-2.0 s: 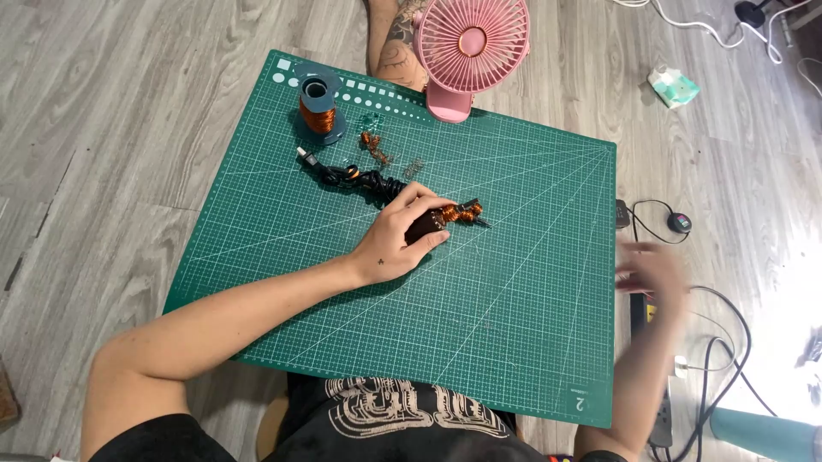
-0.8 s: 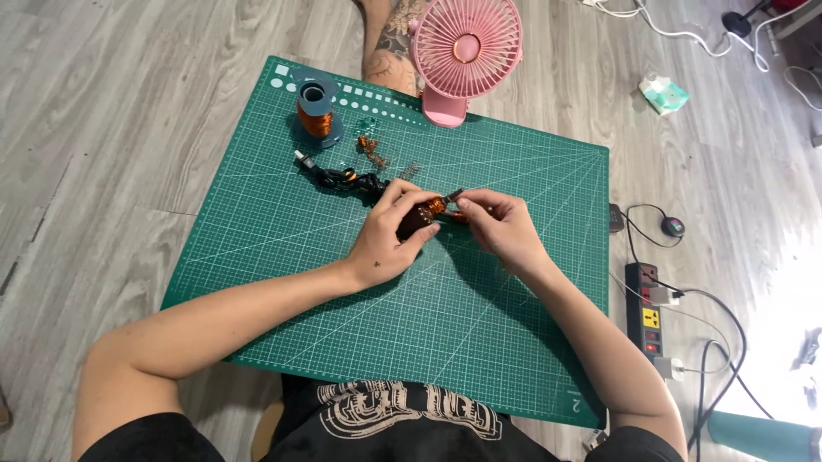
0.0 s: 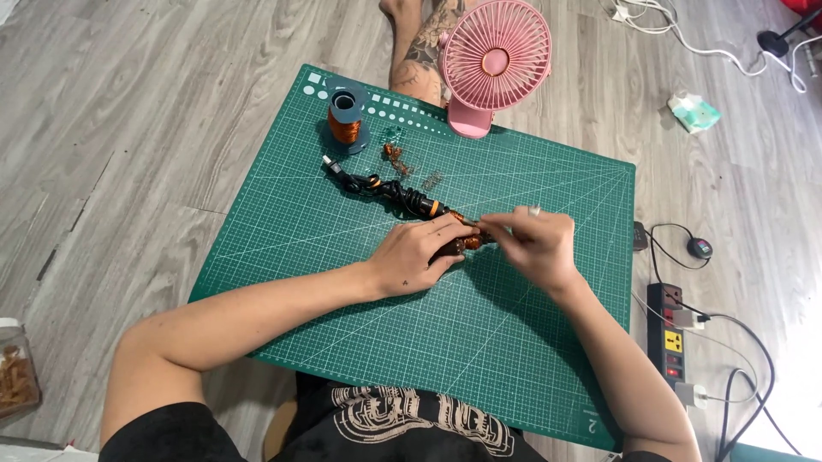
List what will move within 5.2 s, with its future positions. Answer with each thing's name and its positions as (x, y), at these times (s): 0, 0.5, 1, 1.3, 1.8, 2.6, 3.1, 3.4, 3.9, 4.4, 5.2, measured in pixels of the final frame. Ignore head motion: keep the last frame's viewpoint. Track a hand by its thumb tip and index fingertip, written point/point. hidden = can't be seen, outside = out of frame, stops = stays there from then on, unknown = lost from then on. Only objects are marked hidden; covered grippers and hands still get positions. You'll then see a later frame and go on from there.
dark motor rotor with copper windings: (448, 245) (447, 240) (446, 247) (449, 241) (451, 251) (451, 254) (442, 235) (452, 252) (438, 227) (439, 238) (442, 241)
left hand: (460, 255)/(473, 231) (466, 248)/(476, 220) (465, 257)/(475, 221) (465, 249)/(478, 222) (465, 263)/(477, 224) (461, 263)/(475, 228) (459, 239)/(465, 215) (466, 260)/(470, 236) (457, 233)/(462, 206) (469, 238)/(461, 228) (461, 254)/(471, 224)
right hand: (489, 223)/(484, 221) (479, 225)/(480, 217) (492, 218)/(484, 217) (485, 229)/(481, 228) (487, 224)/(487, 222) (485, 228)/(486, 225) (477, 243)/(473, 243) (485, 235)/(487, 231) (470, 250)/(465, 246) (478, 239)/(478, 235) (477, 236)/(478, 228)

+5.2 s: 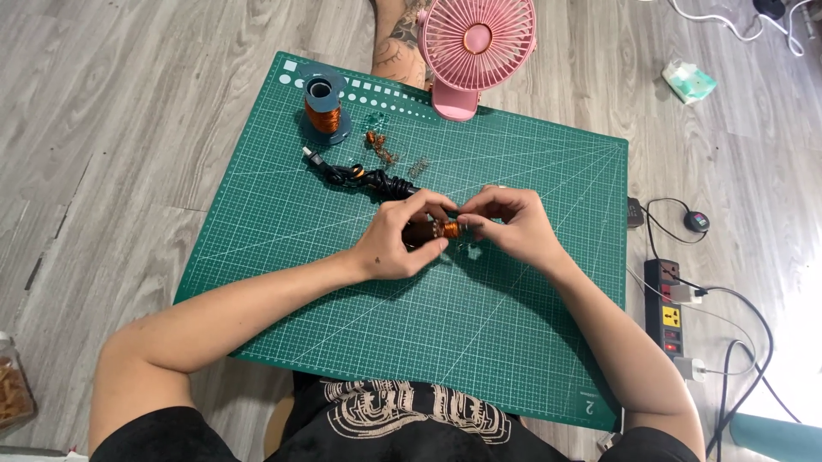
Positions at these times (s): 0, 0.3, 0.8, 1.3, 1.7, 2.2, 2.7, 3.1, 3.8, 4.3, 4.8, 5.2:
dark motor rotor with copper windings: (425, 231) (422, 212) (428, 232) (435, 228) (434, 236) (452, 270) (451, 270) (454, 276) (451, 269) (451, 274) (452, 282) (452, 282)
left hand: (445, 243)/(454, 211) (447, 218)/(454, 188) (458, 245)/(457, 207) (453, 236)/(460, 198) (451, 240)/(454, 220) (467, 300)/(474, 296) (467, 302)/(475, 300) (468, 310)/(469, 309) (468, 300)/(470, 303) (468, 308)/(466, 309) (470, 317)/(468, 319) (468, 316)/(467, 318)
right hand: (462, 224)/(463, 215) (459, 219)/(456, 209) (447, 232)/(452, 214) (456, 228)/(455, 211) (462, 228)/(460, 225) (454, 235)/(442, 212) (509, 196)/(498, 195) (461, 240)/(482, 252) (454, 217)/(460, 212) (486, 195)/(498, 205) (511, 162)/(523, 173) (567, 165)/(533, 223)

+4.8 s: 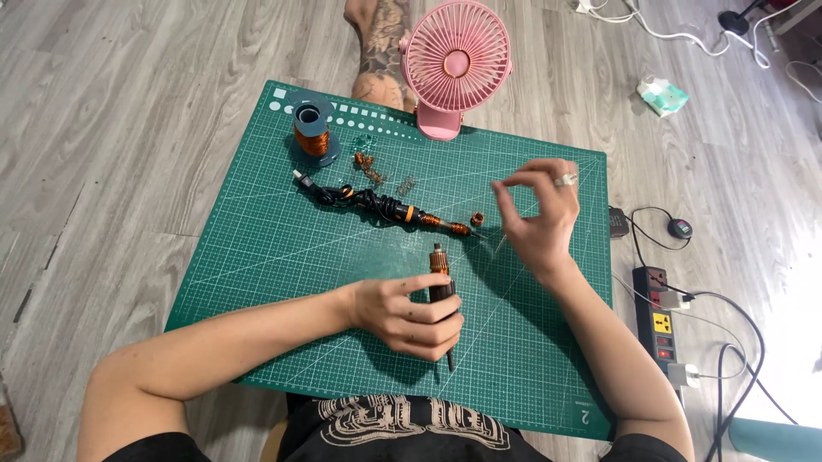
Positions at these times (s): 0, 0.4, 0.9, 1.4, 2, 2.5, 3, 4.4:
dark motor rotor with copper windings: (442, 295) (442, 295) (445, 306) (448, 315) (440, 288) (440, 292) (443, 299) (335, 148)
left hand: (460, 329)/(458, 332) (459, 328)/(457, 330) (457, 344)/(453, 342) (455, 348)/(448, 351) (456, 321)/(453, 325) (456, 325)/(448, 330) (458, 340)/(449, 336) (355, 139)/(331, 116)
right hand: (494, 179)/(505, 188) (547, 181)/(517, 236) (456, 242)/(454, 206) (444, 243)/(442, 196) (491, 201)/(504, 167) (479, 211)/(485, 166) (494, 210)/(527, 163) (510, 188)/(517, 212)

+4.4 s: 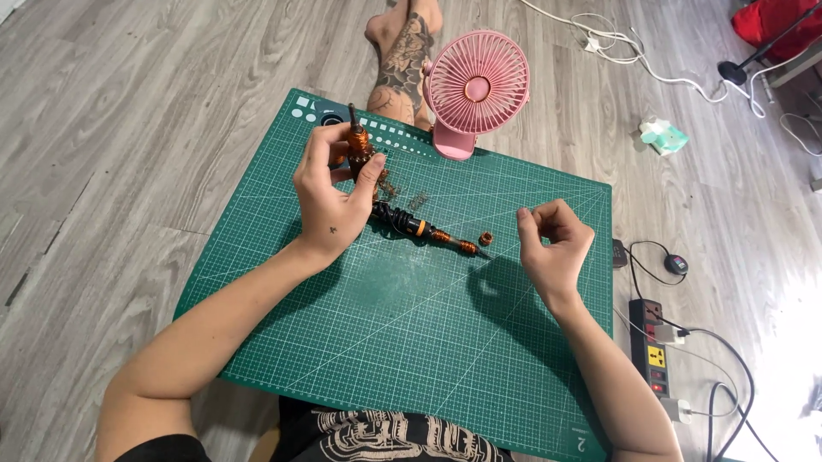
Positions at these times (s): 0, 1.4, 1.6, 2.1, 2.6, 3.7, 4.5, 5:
dark motor rotor with copper windings: (360, 158) (433, 254) (430, 251) (436, 261) (437, 273) (437, 265) (432, 254) (440, 274)
left hand: (380, 150)/(359, 127) (452, 258)/(458, 234) (450, 253)/(453, 229) (452, 269)/(463, 246) (457, 283)/(463, 259) (454, 276)/(456, 253) (450, 260)/(450, 235) (455, 283)/(459, 262)
right hand: (523, 208)/(529, 231) (467, 253)/(462, 254) (463, 258)/(455, 258) (469, 249)/(462, 248) (475, 238)/(476, 239) (472, 247)/(470, 252) (469, 256)/(464, 256) (475, 240)/(476, 247)

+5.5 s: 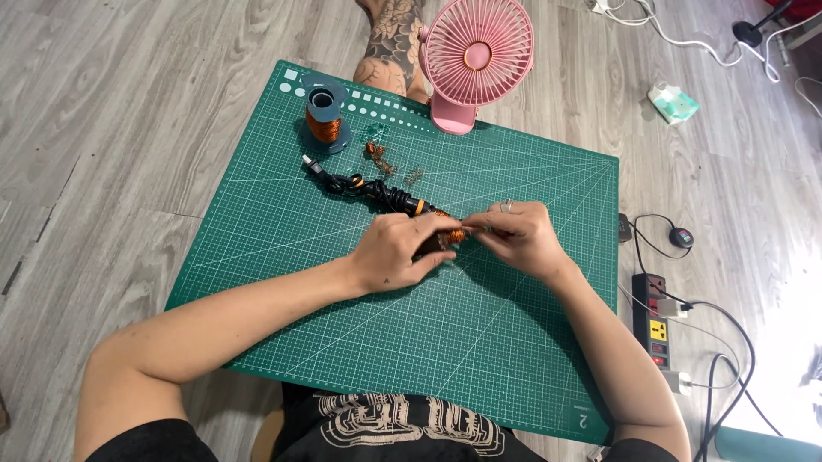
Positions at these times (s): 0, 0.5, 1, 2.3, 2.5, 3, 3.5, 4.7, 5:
dark motor rotor with copper windings: (433, 241) (427, 230) (421, 223) (434, 246) (436, 244) (428, 227) (432, 240) (435, 249) (431, 231)
left hand: (453, 251)/(459, 224) (447, 235)/(442, 211) (442, 225)/(432, 205) (453, 260)/(451, 237) (454, 255)/(451, 232) (450, 233)/(448, 206) (456, 244)/(451, 221) (451, 256)/(463, 235) (450, 236)/(453, 208)

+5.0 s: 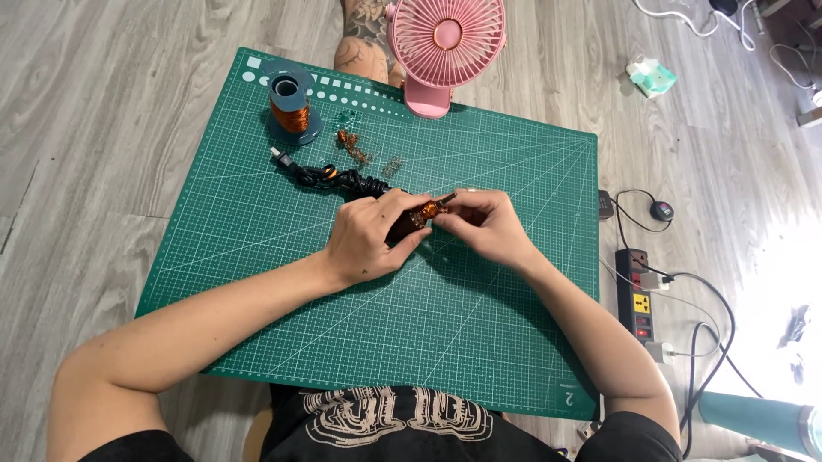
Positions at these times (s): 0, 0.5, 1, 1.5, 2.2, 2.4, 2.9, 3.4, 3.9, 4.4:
dark motor rotor with copper windings: (407, 223) (404, 227) (413, 240) (412, 238) (411, 241) (410, 239) (421, 226) (415, 231) (409, 253) (411, 270)
left hand: (427, 227)/(428, 198) (418, 229)/(428, 202) (427, 255)/(439, 217) (437, 252)/(440, 212) (437, 258)/(432, 221) (429, 248)/(436, 219) (428, 232)/(447, 204) (437, 242)/(440, 212) (430, 257)/(434, 243) (434, 277)/(440, 267)
right hand: (439, 221)/(433, 210) (431, 224)/(420, 205) (437, 237)/(430, 223) (439, 234)/(441, 227) (435, 246)/(443, 232) (435, 243)/(444, 228) (441, 233)/(450, 221) (443, 230)/(445, 220) (424, 260)/(426, 254) (467, 195)/(465, 169)

